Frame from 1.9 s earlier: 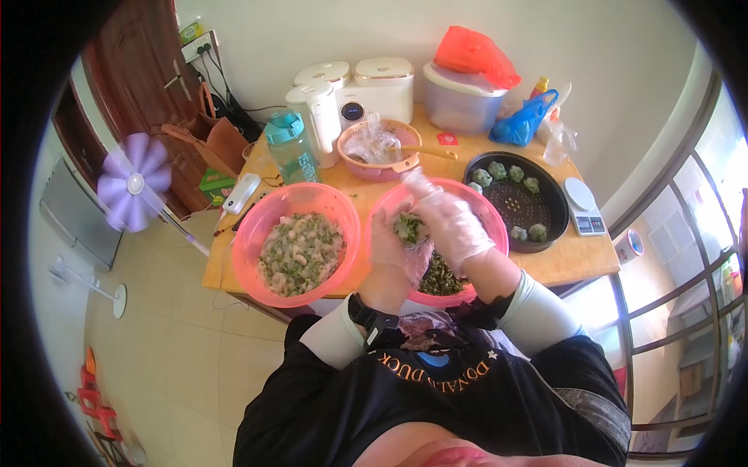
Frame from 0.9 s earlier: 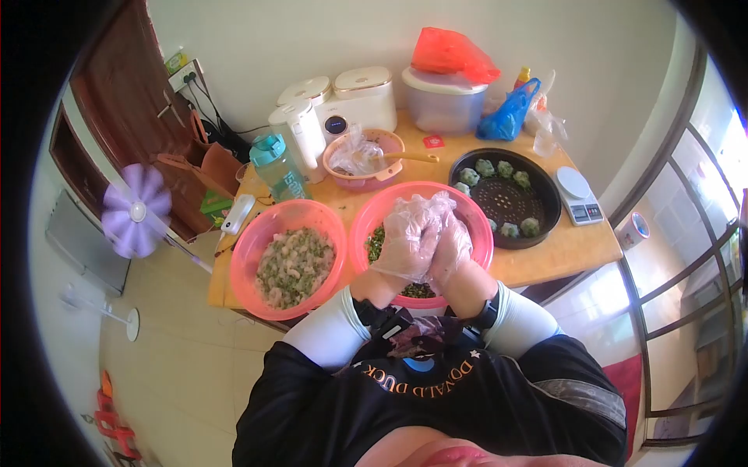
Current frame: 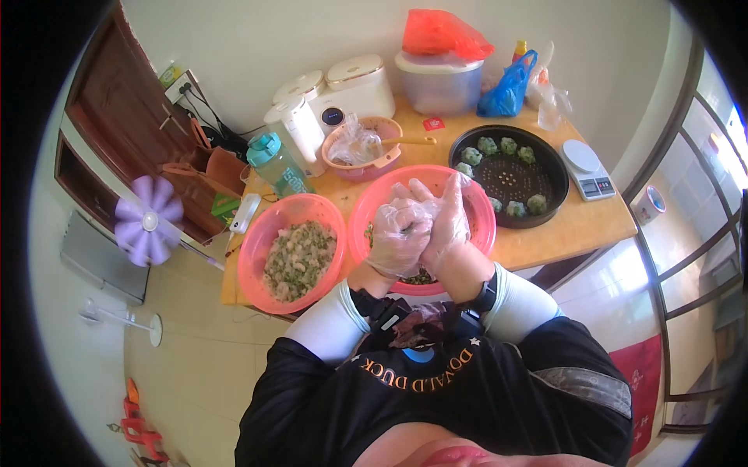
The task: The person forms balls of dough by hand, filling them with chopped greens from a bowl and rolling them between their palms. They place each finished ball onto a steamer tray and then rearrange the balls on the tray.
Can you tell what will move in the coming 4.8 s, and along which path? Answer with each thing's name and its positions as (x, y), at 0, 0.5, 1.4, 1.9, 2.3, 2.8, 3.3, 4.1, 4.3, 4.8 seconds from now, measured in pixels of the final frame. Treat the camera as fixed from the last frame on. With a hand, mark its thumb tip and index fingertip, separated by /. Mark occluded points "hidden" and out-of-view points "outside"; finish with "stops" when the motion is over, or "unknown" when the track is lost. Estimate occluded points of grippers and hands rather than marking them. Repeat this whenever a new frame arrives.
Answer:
green-flecked dough ball: (411, 224) (381, 210) (421, 222) (425, 222) (422, 221) (420, 224) (425, 219) (396, 225) (385, 232) (375, 239)
left hand: (423, 220)/(429, 220) (361, 183)/(377, 189) (405, 216)/(409, 195) (435, 217)/(441, 203) (431, 213)/(435, 206) (437, 224)/(438, 221) (442, 221)/(443, 202) (365, 198)/(394, 189) (362, 203)/(387, 195) (350, 208)/(382, 199)
right hand: (458, 177)/(410, 182) (414, 194)/(389, 187) (420, 199)/(405, 193) (431, 193)/(411, 192) (433, 189)/(410, 186) (446, 189)/(405, 189) (452, 186)/(414, 181) (387, 196)/(375, 198) (374, 216)/(367, 204) (367, 242)/(355, 226)

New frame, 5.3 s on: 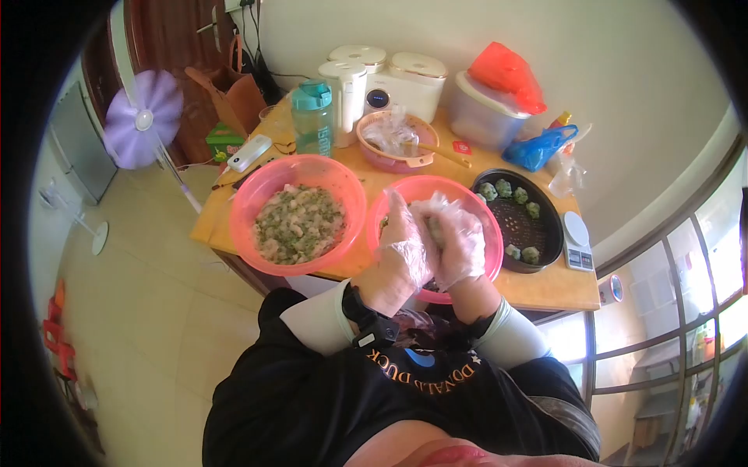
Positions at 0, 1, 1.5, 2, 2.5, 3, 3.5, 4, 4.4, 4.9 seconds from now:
green-flecked dough ball: (434, 230) (435, 216) (424, 219) (420, 215) (408, 210) (408, 211) (406, 213) (395, 211) (412, 224) (417, 220)
left hand: (390, 189)/(450, 206) (427, 191)/(447, 184) (408, 190)/(434, 187) (406, 189)/(425, 183) (386, 191)/(413, 178) (386, 192)/(409, 182) (381, 192)/(407, 182) (378, 190)/(414, 179) (381, 189)/(422, 188) (403, 195)/(430, 193)
right hand: (437, 213)/(426, 218) (448, 191)/(428, 192) (410, 221)/(407, 195) (435, 194)/(435, 172) (424, 206)/(423, 192) (426, 206)/(421, 200) (424, 206)/(415, 204) (398, 237)/(397, 196) (421, 236)/(396, 203) (418, 235)/(405, 219)

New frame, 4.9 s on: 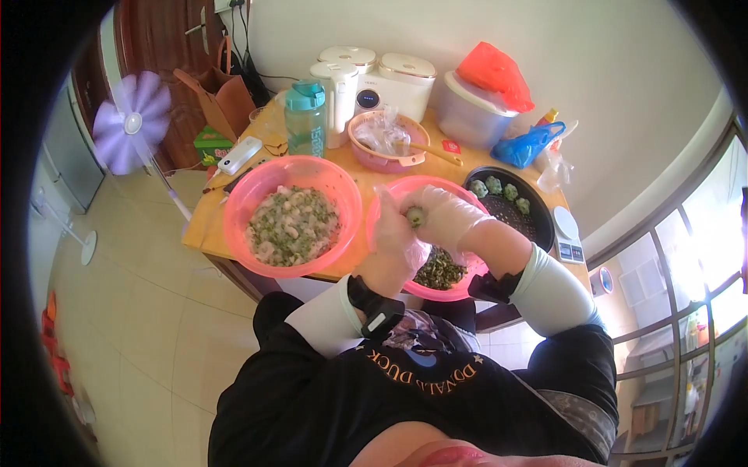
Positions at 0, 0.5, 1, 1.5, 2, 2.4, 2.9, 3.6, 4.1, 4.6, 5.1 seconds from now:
green-flecked dough ball: (416, 217) (459, 193) (538, 213) (529, 234) (534, 235) (528, 234) (532, 235) stops
left hand: (402, 193)/(428, 191) (405, 188)/(437, 189) (408, 196)/(427, 201) (403, 197)/(418, 200) (403, 196)/(422, 199) (395, 201)/(411, 202) (399, 207)/(412, 205) (395, 213)/(404, 209) (389, 204)/(408, 205) (367, 180)/(391, 182) (276, 193)/(278, 178)
right hand: (418, 232)/(404, 217) (456, 201)/(447, 184) (531, 219)/(527, 211) (528, 244)/(525, 237) (528, 229)/(530, 224) (520, 238)/(526, 237) (536, 232)/(537, 233) (534, 238)/(536, 234) (549, 208)/(547, 214) (429, 269)/(432, 263) (428, 271)/(436, 272)

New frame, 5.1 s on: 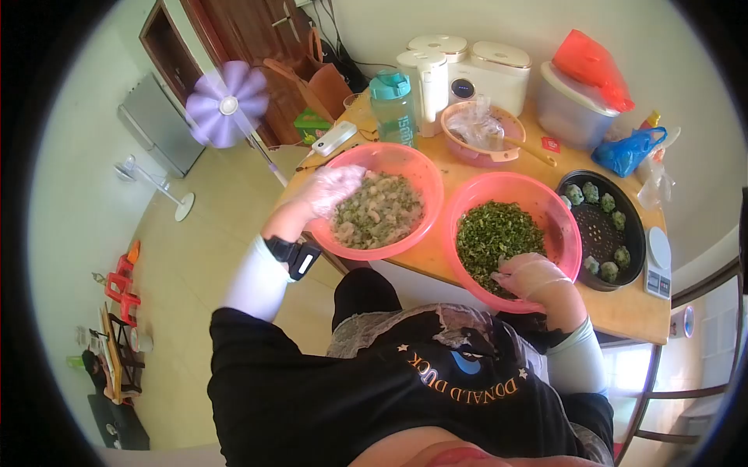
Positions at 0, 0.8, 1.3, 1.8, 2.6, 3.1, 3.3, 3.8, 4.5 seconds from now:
green-flecked dough ball: hidden hidden hidden (376, 185) (357, 154) (295, 178) (308, 194) (386, 207) hidden
left hand: (353, 178)/(358, 164) (379, 186)/(389, 188) (388, 204)/(386, 203) (383, 205)/(390, 193) (366, 165)/(371, 159) (292, 167)/(295, 153) (293, 181)/(310, 170) (380, 187)/(381, 175) (470, 201)/(495, 192)
right hand: (498, 277)/(508, 279) (495, 270)/(511, 283) (496, 271)/(510, 277) (495, 272)/(510, 277) (514, 258)/(516, 248) (652, 197)/(649, 201) (638, 192)/(632, 194) (510, 220)/(513, 229) (447, 271)/(472, 212)

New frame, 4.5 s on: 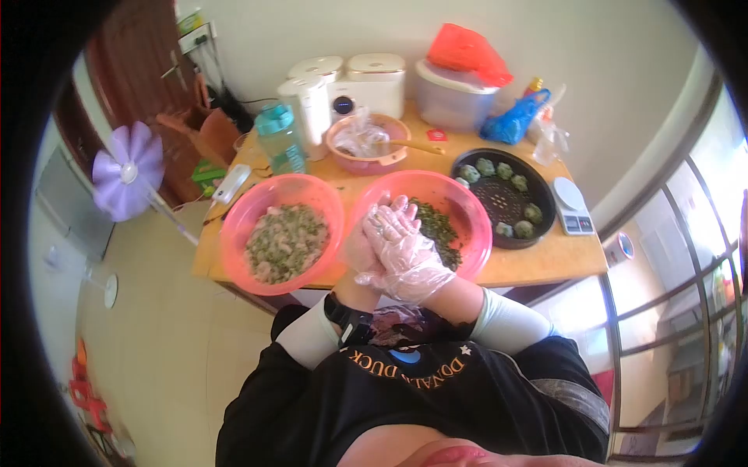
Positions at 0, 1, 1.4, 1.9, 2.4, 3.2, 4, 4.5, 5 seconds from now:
crumpled clear plastic bag: (361, 134) (361, 134) (361, 134) (361, 134) (361, 134) (361, 134) (355, 134) (380, 102) (508, 141)
left hand: (368, 208)/(389, 192) (345, 216)/(388, 197) (350, 219)/(389, 201) (363, 215)/(396, 203) (366, 214)/(396, 201) (367, 221)/(373, 209) (370, 215)/(378, 207) (372, 214)/(382, 207) (370, 223)/(380, 206)
right hand: (365, 277)/(372, 216) (406, 211)/(401, 205) (389, 227)/(398, 237) (410, 244)/(403, 234) (411, 238)/(392, 218) (521, 151)/(506, 163) (372, 149)/(374, 149) (397, 101)/(391, 91) (520, 122)/(514, 125)

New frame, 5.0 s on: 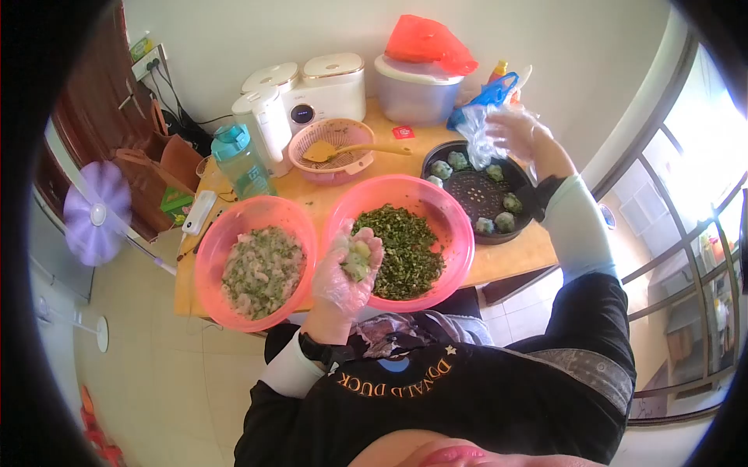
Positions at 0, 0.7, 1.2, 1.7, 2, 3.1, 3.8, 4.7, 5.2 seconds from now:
crumpled clear plastic bag: (480, 134) (476, 179) (471, 178) (482, 175) stops
left hand: (344, 244)/(352, 224) (342, 248)/(346, 227) (340, 252)/(345, 228) (339, 239)/(351, 225) (353, 223)/(364, 217) (362, 225)/(367, 211) (368, 236)/(377, 222) (353, 224)/(362, 212) (335, 230)/(346, 220)
right hand: (492, 113)/(485, 116) (504, 144)/(500, 145) (474, 152)/(480, 155) (476, 133)/(478, 136) (386, 250)/(377, 240) (370, 229)/(372, 236) (383, 251)/(376, 248) (392, 233)/(380, 224) (536, 186)/(541, 184)

